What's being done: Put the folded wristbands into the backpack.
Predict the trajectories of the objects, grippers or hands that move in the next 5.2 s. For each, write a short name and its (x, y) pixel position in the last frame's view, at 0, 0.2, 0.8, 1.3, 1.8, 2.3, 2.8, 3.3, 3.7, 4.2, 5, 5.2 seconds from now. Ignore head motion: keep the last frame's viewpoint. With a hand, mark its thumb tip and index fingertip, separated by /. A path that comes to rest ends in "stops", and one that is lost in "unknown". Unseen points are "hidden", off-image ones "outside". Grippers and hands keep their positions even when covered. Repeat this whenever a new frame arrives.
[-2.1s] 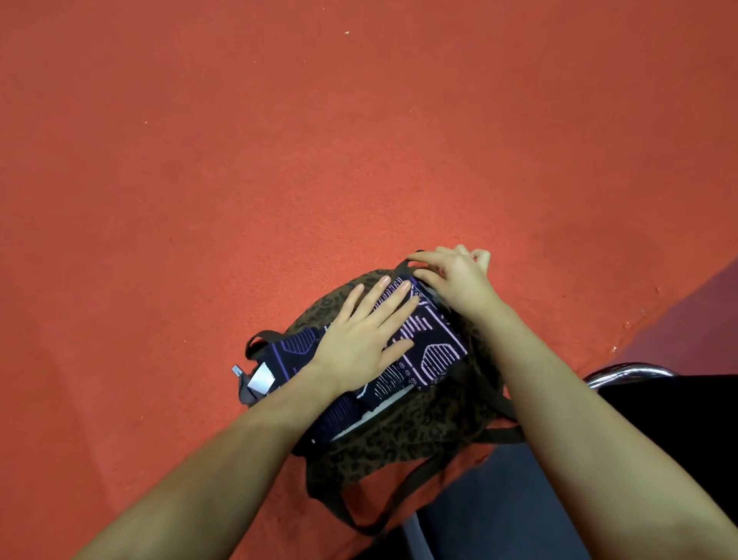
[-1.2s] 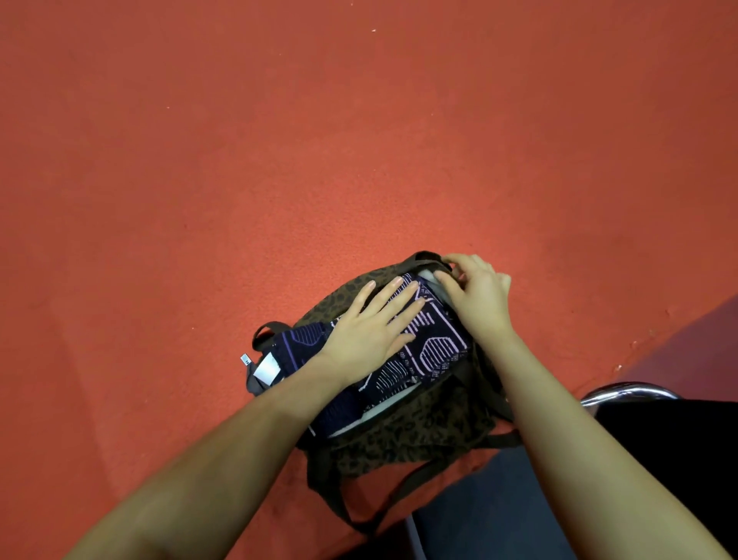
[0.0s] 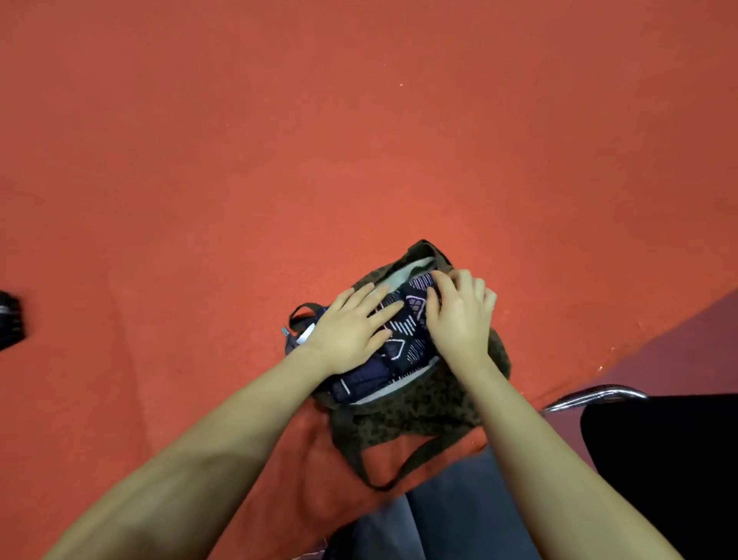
black wristbands with white geometric pattern: hidden hidden outside outside outside outside outside (43, 423) (299, 346) (374, 331) (365, 334) (358, 337)
left hand: (391, 326)/(402, 293) (320, 329)/(323, 294) outside outside outside outside outside (86, 405)/(69, 383) (320, 332)/(275, 277) (372, 340)/(361, 288) (326, 323)/(328, 297) (311, 317)/(311, 287)
right hand: (435, 290)/(437, 279) (364, 310)/(365, 298) outside outside outside outside outside (103, 410)/(131, 372) (321, 337)/(340, 317) (374, 344)/(383, 331) (342, 329)/(340, 294) (334, 323)/(336, 282)

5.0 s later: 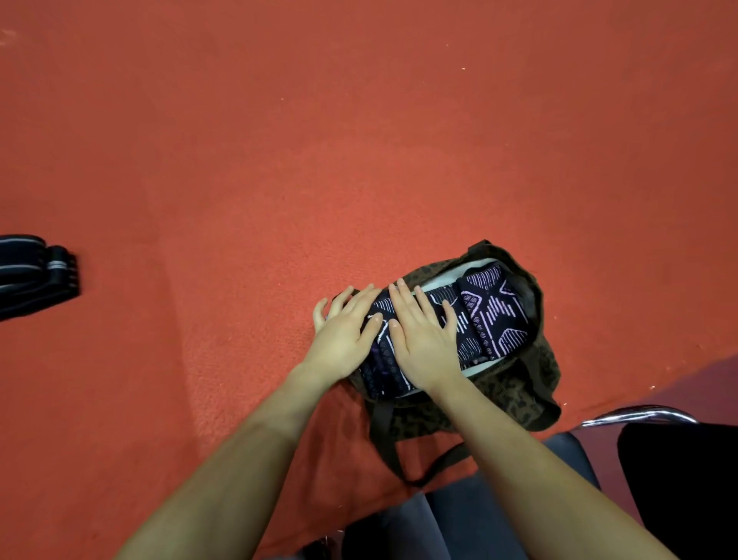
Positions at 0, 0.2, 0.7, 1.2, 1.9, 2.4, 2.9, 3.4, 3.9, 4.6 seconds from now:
black wristbands with white geometric pattern: (421, 327) (418, 329) (408, 345) stops
pink folded wristbands: outside outside outside outside outside outside outside outside (327, 294) (465, 320)
left hand: (376, 311)/(379, 285) (363, 304)/(363, 273) (128, 368)/(137, 330) outside outside outside outside (4, 399)/outside (357, 280)/(320, 222) (464, 282)/(441, 260)
right hand: (394, 319)/(392, 283) (387, 312)/(391, 270) (180, 373)/(185, 337) outside outside outside/(6, 433) outside/(2, 450) (3, 403)/(65, 354) (353, 290)/(372, 261) (477, 318)/(479, 296)

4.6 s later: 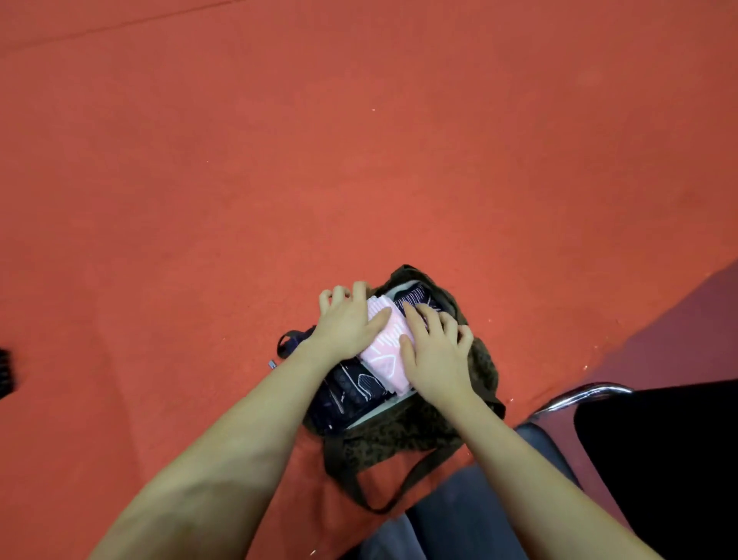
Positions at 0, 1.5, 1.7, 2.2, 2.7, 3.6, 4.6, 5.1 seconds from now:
leopard-print bag: (401, 379) (401, 379) (401, 379) (401, 379) (401, 379) (401, 379) (401, 379) (388, 386)
black wrist wraps with two gray stripes: outside outside outside outside outside outside (273, 300) (413, 320)
left hand: (389, 307)/(368, 289) outside outside outside outside outside (269, 311)/(264, 266) (430, 313)/(437, 279)
right hand: (405, 337)/(407, 316) (2, 359)/(21, 339) outside outside outside outside (286, 304)/(305, 278) (461, 299)/(446, 311)

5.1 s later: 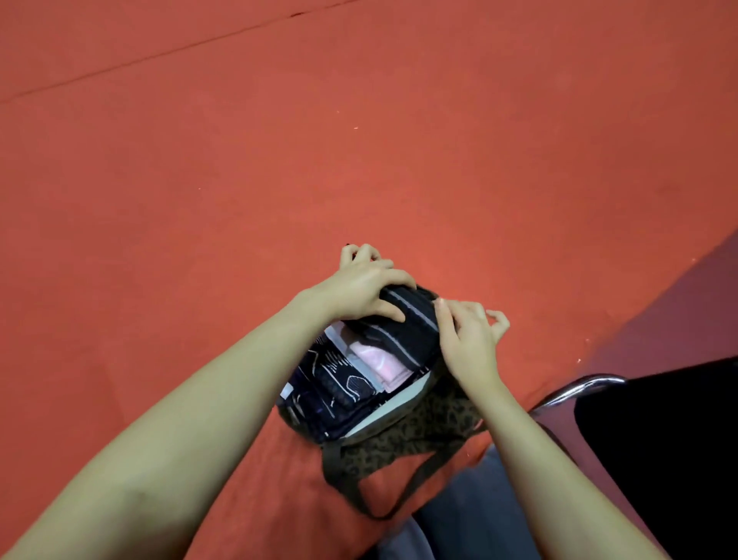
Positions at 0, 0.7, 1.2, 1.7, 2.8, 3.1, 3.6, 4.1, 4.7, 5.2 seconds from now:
leopard-print bag: (386, 393) (387, 391) (395, 401) (383, 398) (377, 405) (380, 403) (382, 411) (382, 409) (394, 403) (392, 408)
black wrist wraps with two gray stripes: (398, 323) (403, 320) (431, 323) (416, 299) (416, 302) (414, 308) (397, 317) (407, 325) (398, 321) (396, 316)
left hand: (412, 315)/(418, 283) (398, 319)/(411, 294) (435, 320)/(439, 285) (447, 336)/(432, 286) (427, 290)/(430, 269) (428, 307)/(429, 289) (409, 321)/(406, 305) (430, 338)/(423, 315) (398, 292)/(402, 264) (397, 292)/(390, 272)
right hand: (440, 300)/(429, 313) (424, 277)/(421, 289) (447, 283)/(440, 290) (457, 288)/(446, 313) (447, 295)/(437, 286) (455, 301)/(437, 305) (421, 307)/(422, 299) (457, 286)/(445, 302) (432, 283)/(427, 294) (422, 277)/(417, 272)

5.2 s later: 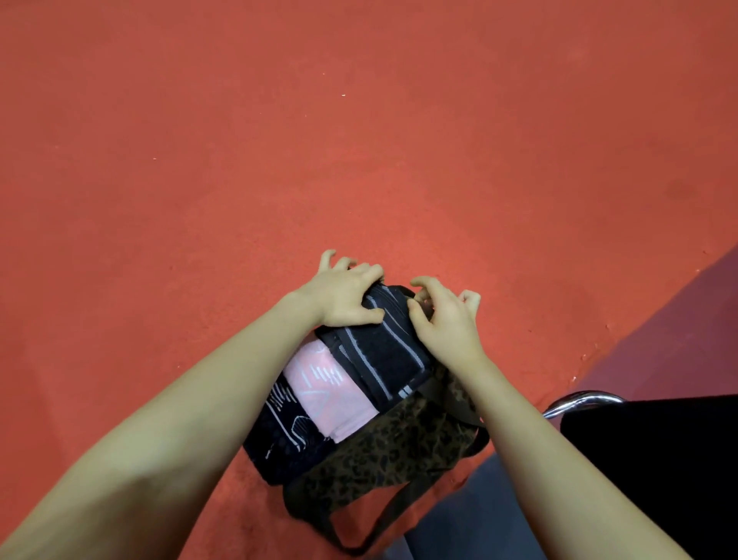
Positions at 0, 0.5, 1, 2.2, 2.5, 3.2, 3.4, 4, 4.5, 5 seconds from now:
leopard-print bag: (371, 413) (367, 416) (364, 416) (347, 415) (347, 414) (348, 411) (352, 408) (345, 405) (353, 403) (340, 411)
black wrist wraps with two gray stripes: (382, 346) (391, 369) (382, 390) (346, 390) stops
left hand: (384, 309)/(377, 282) (379, 332)/(370, 320) (373, 350)/(369, 337) (281, 346)/(282, 341) (284, 341)/(285, 352) (247, 373)/(259, 376) (245, 356)/(239, 380) (224, 409)/(221, 408) (220, 422)/(223, 426) (198, 423)/(205, 422)
right hand: (414, 294)/(408, 286) (389, 285)/(385, 297) (357, 321)/(357, 310) (333, 296)/(332, 290) (318, 302)/(331, 308) (233, 461)/(225, 416) (235, 467)/(241, 424) (241, 441)/(247, 413) (245, 436)/(254, 409) (246, 424)/(260, 384)

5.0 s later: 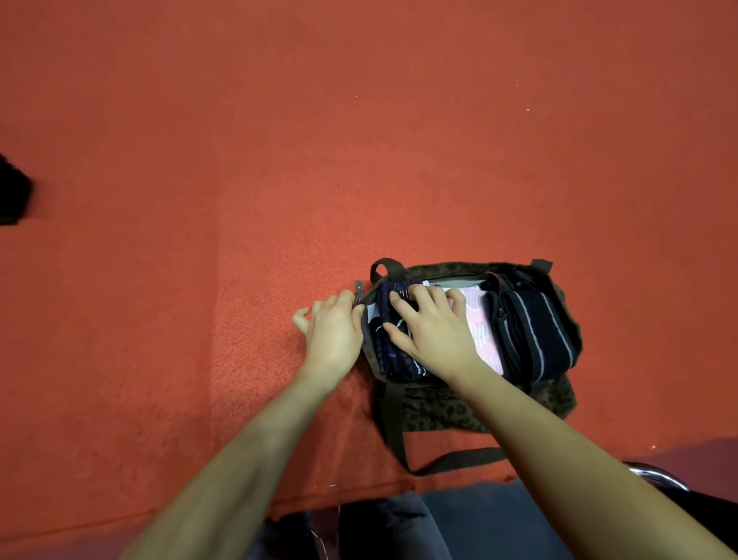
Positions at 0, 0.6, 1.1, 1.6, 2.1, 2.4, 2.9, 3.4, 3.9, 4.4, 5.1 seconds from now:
leopard-print bag: (470, 346) (470, 346) (443, 341) (443, 341) (443, 339) (427, 333) (400, 316) (406, 311) (406, 313) (417, 315) (390, 292)
left hand: (353, 300)/(353, 305) (349, 339)/(347, 333) (316, 316)/(318, 324) (335, 282)/(325, 291) (363, 249)/(362, 258) (342, 242)/(339, 243) (326, 243)/(324, 215) (375, 228)/(362, 238) (379, 229)/(375, 242) (399, 206)/(391, 221) (371, 188)/(368, 195)
right hand: (389, 320)/(402, 298) (392, 341)/(397, 309) (360, 328)/(366, 300) (389, 374)/(384, 348) (411, 337)/(400, 328) (397, 337)/(375, 326) (402, 340)/(422, 302) (453, 313)/(436, 309) (466, 316)/(444, 304) (505, 314)/(464, 314) (469, 284)/(436, 280)

